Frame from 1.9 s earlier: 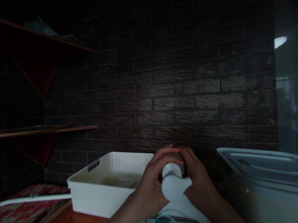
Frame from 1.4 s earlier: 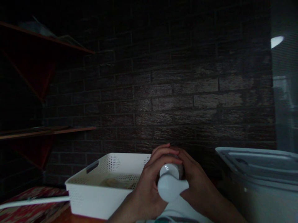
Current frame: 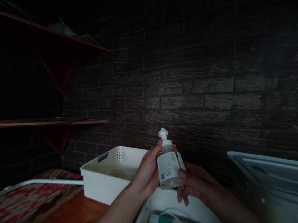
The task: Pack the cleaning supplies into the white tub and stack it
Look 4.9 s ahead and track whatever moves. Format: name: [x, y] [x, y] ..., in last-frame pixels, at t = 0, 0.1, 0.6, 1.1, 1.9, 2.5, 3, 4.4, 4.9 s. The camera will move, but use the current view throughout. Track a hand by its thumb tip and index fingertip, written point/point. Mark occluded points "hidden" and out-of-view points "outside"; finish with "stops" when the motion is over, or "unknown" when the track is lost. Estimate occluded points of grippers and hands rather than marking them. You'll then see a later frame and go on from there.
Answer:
clear pump soap bottle: [169, 164] [170, 166] [183, 155] [184, 174] [187, 189] [189, 185] [175, 179] outside outside
left hand: [162, 142]/[171, 141] [163, 141]/[174, 144] [173, 145]/[185, 148] [187, 171]/[192, 177] [189, 158]/[204, 179] [187, 162]/[199, 170] [178, 202]/[178, 170] outside outside/[179, 219]
right hand: [177, 173]/[166, 173] [177, 167]/[167, 174] [194, 149]/[178, 160] [192, 185]/[179, 187] outside/[187, 161] [212, 219]/[193, 163] [201, 195]/[188, 164] outside outside

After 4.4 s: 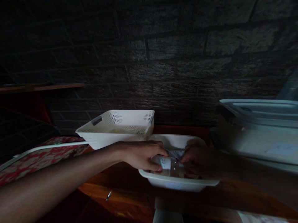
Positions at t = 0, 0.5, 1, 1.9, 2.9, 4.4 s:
white disposable glove: hidden hidden hidden hidden [124, 133] [176, 121]
left hand: [162, 173]/[169, 167] [166, 157]/[172, 150] [151, 153]/[155, 138] [148, 147]/[155, 137] [124, 125]/[124, 124] [170, 107]/[174, 114]
right hand: [188, 167]/[184, 169] [191, 161]/[184, 152] [202, 175]/[199, 148] [189, 143]/[186, 136] [127, 135]/[131, 135] [184, 112]/[176, 101]

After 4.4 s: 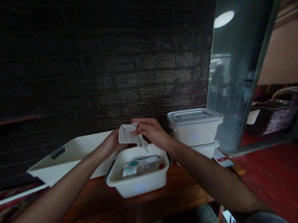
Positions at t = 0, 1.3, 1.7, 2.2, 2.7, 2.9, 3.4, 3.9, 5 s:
white disposable glove: [132, 135] [131, 134] [134, 142] [134, 140] [142, 131] [144, 136] [143, 140] [133, 132] [137, 132]
left hand: [127, 126]/[133, 130] [119, 112]/[125, 118] [119, 109]/[121, 120] [118, 105]/[119, 119] [111, 105]/[124, 115] [112, 111]/[132, 112] [137, 114]/[141, 110] [131, 105]/[137, 109] [124, 98]/[127, 102]
right hand: [133, 128]/[129, 122] [135, 108]/[142, 121] [135, 108]/[142, 119] [134, 104]/[142, 116] [138, 99]/[144, 110] [138, 99]/[145, 110] [135, 106]/[141, 116] [133, 120]/[135, 116] [126, 127]/[127, 134]

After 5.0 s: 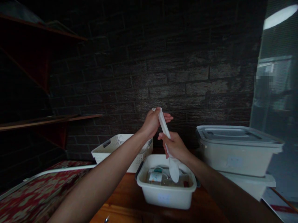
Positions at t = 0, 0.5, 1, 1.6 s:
white disposable glove: [168, 140] [160, 136] [158, 135] [173, 150]
left hand: [161, 108]/[164, 112] [148, 107]/[147, 107] [159, 106]/[166, 111] [163, 119]/[167, 118]
right hand: [160, 133]/[159, 140] [163, 151]/[164, 163] [173, 143]/[174, 138] [171, 117]/[168, 127]

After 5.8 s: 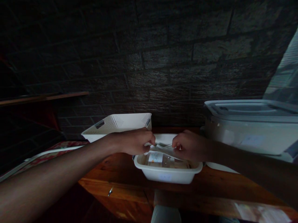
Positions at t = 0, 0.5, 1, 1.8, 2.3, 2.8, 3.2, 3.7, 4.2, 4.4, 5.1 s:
white disposable glove: hidden hidden hidden hidden [122, 137] [118, 126] [118, 107] [149, 117] [160, 132] [167, 129] [172, 132]
left hand: [148, 147]/[155, 146] [157, 146]/[160, 150] [149, 134]/[155, 131] [122, 125]/[124, 126] [123, 130]/[124, 130] [123, 121]/[123, 121] [123, 107]/[124, 100] [136, 117]/[138, 118] [165, 118]/[161, 116] [159, 115]/[156, 117] [161, 93]/[159, 97]
right hand: [177, 150]/[175, 150] [181, 148]/[181, 154] [177, 139]/[174, 131] [130, 125]/[133, 126] unknown

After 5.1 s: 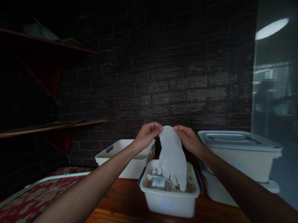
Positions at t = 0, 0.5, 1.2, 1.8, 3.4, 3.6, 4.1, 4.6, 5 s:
white disposable glove: [172, 155] [167, 146] [173, 149] [170, 145] [163, 130] [167, 132] [175, 143] stops
left hand: [165, 128]/[163, 130] [163, 118]/[163, 122] [164, 119]/[163, 121] [163, 114]/[163, 117] [158, 106]/[159, 109] [166, 112]/[166, 116] [168, 118]/[166, 121] [167, 114]/[165, 119] [166, 114]/[164, 116]
right hand: [174, 127]/[175, 136] [173, 119]/[175, 129] [176, 115]/[177, 126] [170, 128]/[170, 132] [170, 161]/[172, 158] [178, 132]/[177, 132] [176, 118]/[176, 127] [176, 113]/[174, 120] [180, 109]/[182, 121]

